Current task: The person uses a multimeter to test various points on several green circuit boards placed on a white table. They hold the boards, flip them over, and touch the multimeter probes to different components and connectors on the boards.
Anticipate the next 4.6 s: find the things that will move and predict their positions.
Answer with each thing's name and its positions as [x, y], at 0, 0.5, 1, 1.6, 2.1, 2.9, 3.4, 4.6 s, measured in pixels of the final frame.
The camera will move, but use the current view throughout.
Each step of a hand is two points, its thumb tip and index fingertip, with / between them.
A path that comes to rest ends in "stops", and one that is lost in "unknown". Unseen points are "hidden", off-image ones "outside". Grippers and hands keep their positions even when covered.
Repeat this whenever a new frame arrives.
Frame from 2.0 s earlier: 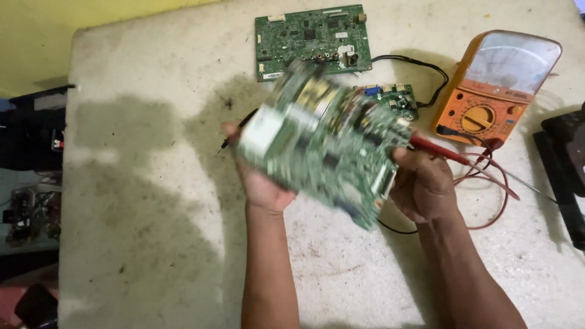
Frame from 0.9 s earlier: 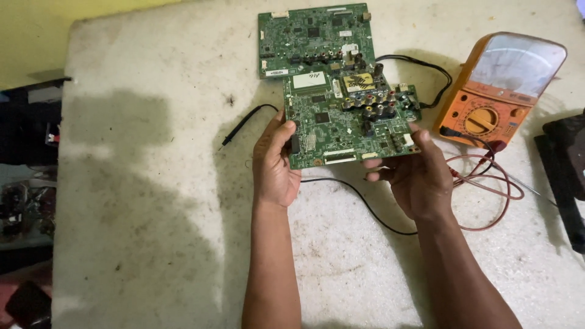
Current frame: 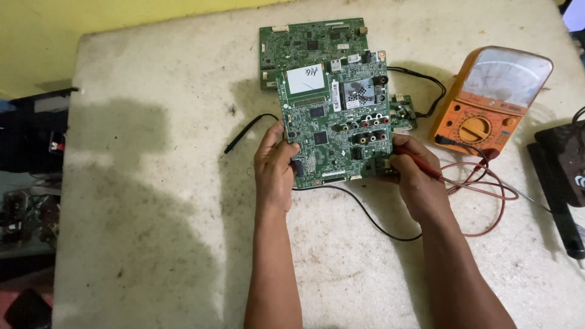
large green circuit board with white label: [336, 121] [319, 89] [280, 72] outside outside outside stops
narrow green circuit board with blue port: [402, 111] [402, 111] [402, 111] [402, 111] [402, 111] [402, 111] [352, 113] [409, 129]
red multimeter probe: [420, 163] [414, 179] [409, 196] stops
left hand: [294, 145]/[287, 119] [291, 141]/[278, 118] [279, 139]/[260, 128] [309, 130]/[314, 115] [321, 132]/[323, 117] [315, 140]/[314, 118] [312, 147]/[307, 128] [349, 189]/[339, 169]
right hand: [395, 159]/[389, 144] [426, 156]/[412, 141] [374, 140]/[400, 88] outside outside [366, 51]/[368, 42] [383, 131]/[388, 110] [400, 128]/[393, 111]

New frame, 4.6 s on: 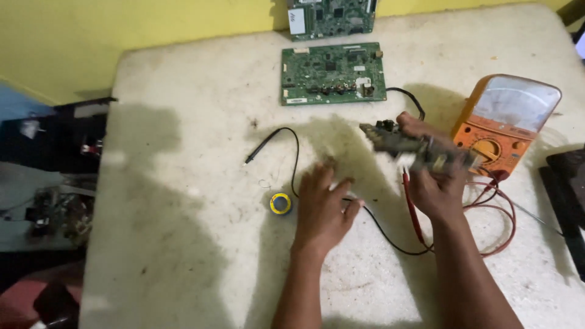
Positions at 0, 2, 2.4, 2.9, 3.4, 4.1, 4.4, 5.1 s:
narrow green circuit board with blue port: [419, 149] [370, 229] stops
red multimeter probe: [412, 208] [412, 208] [412, 208] [412, 208] [412, 208] [427, 211] [433, 210] [434, 149]
black multimeter probe: [261, 146] [261, 146] [261, 146] [261, 146] [261, 146] [261, 146] [288, 168] [287, 136]
left hand: [361, 202]/[352, 182] outside outside outside outside [309, 263]/[315, 252] [294, 199]/[300, 181] [301, 156]/[301, 144]

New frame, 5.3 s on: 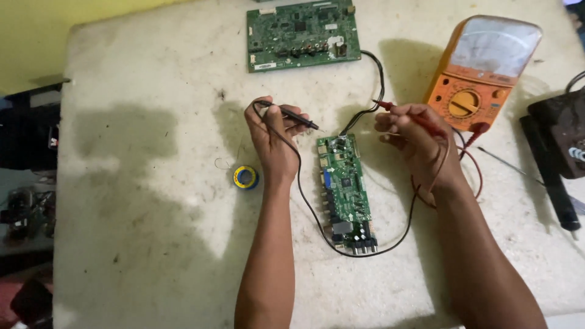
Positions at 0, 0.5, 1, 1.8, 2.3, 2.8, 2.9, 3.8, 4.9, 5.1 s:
narrow green circuit board with blue port: [346, 195] [346, 195] [346, 195] [346, 195] [346, 195] [346, 195] [346, 195] [346, 194] [349, 196] [351, 182]
red multimeter probe: [411, 118] [399, 128] [394, 131] outside outside [452, 197] [391, 169] [383, 152] [393, 151] [407, 140]
black multimeter probe: [296, 118] [314, 136] [324, 143] [387, 173] [309, 157] [298, 155] [295, 155] [283, 155] [317, 156] [310, 143]
black desoldering pump: [550, 177] [550, 177] [550, 177] [550, 177] [530, 169] [525, 178] stops
left hand: [268, 112]/[267, 105] [325, 135]/[329, 136] [328, 142]/[330, 142] [399, 177]/[410, 169] [326, 160]/[326, 148] [300, 147]/[301, 160] [303, 151]/[300, 164] [249, 123]/[267, 111] [326, 151]/[329, 142] [329, 138]/[327, 128]
right hand: [401, 118]/[394, 110] [379, 130]/[379, 120] [371, 138]/[374, 124] outside outside [424, 189]/[427, 174] [371, 170]/[369, 156] [351, 164]/[355, 148] [362, 161]/[371, 141] [369, 152]/[390, 127]

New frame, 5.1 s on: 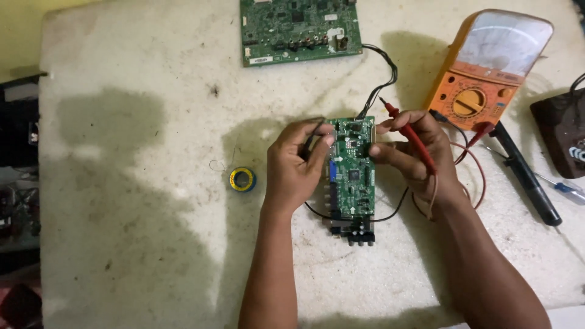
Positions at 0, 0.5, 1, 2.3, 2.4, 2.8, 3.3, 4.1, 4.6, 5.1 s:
narrow green circuit board with blue port: [352, 180] [357, 146] [345, 134] [343, 136] [343, 135] [344, 136] [344, 136] [345, 141] [346, 156] [346, 156]
red multimeter probe: [410, 137] [420, 131] [400, 146] [400, 145] [400, 145] [399, 146] [400, 146] [400, 147] [389, 150] [425, 149]
black multimeter probe: [311, 142] [321, 139] [310, 135] [310, 135] [310, 135] [311, 135] [311, 135] [308, 136] [275, 139] [288, 130]
left hand: [330, 137]/[328, 126] [340, 138]/[342, 140] [330, 129]/[331, 128] [332, 127]/[332, 125] [332, 128]/[331, 124] [332, 126]/[332, 123] [332, 127]/[330, 121] [325, 131]/[326, 132] [262, 119]/[273, 98] [306, 139]/[302, 130]
right hand: [371, 149]/[393, 124] [383, 125]/[400, 113] [361, 145]/[365, 124] [361, 144]/[363, 126] [361, 144]/[364, 126] [358, 147]/[363, 128] [358, 148]/[363, 128] [356, 151]/[363, 131] [368, 152]/[363, 127] [400, 144]/[405, 133]

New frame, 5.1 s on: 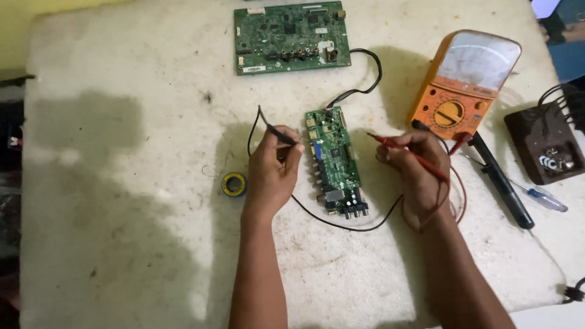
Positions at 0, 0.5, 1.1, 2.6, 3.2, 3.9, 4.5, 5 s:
red multimeter probe: [411, 155] [390, 174] [388, 171] [388, 172] [389, 170] [389, 172] [394, 170] [395, 170]
left hand: [299, 144]/[295, 135] [310, 134]/[297, 132] stops
right hand: [388, 150]/[393, 140] [370, 164]/[377, 157] [363, 164]/[370, 158] [367, 163]/[372, 157] [362, 165]/[367, 159] [367, 167]/[370, 160] [379, 162]/[372, 159] [374, 161]/[370, 157]

